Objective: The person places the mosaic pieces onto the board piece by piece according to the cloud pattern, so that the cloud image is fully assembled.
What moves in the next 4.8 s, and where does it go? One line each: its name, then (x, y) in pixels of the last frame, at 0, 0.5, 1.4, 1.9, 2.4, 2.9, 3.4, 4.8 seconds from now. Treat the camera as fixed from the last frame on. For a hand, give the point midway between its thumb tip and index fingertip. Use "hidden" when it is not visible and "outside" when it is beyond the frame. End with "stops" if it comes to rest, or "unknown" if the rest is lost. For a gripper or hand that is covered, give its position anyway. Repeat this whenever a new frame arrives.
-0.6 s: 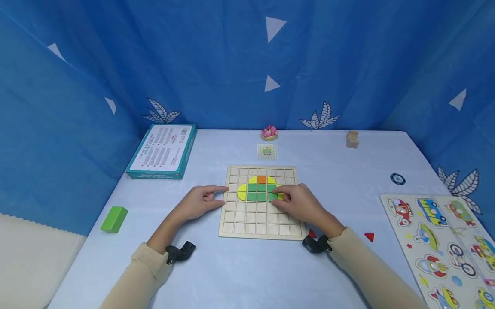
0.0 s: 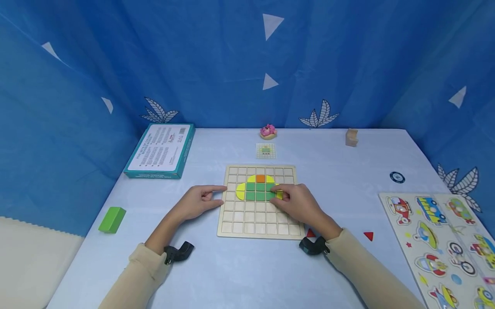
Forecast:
red triangle tile: (310, 233) (310, 233) (309, 234) (306, 229) (264, 210) (252, 207) stops
right hand: (270, 198) (294, 212) (309, 239) (304, 233) (263, 215) (249, 210) (247, 210) (325, 251)

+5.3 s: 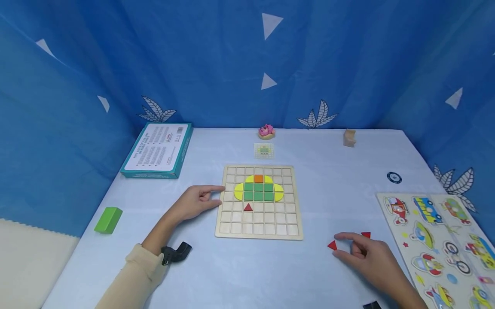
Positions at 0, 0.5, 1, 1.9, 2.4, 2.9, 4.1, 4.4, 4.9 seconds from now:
red triangle tile: (333, 245) (331, 247) (296, 219) (259, 208) stops
red triangle tile: (367, 234) (367, 234) (367, 234) (367, 234) (367, 234) (367, 234) (367, 235) (366, 235) (356, 226)
right hand: (335, 248) (330, 249) (296, 224) (258, 211) (257, 211) (267, 208) (372, 239) (371, 239) (358, 230)

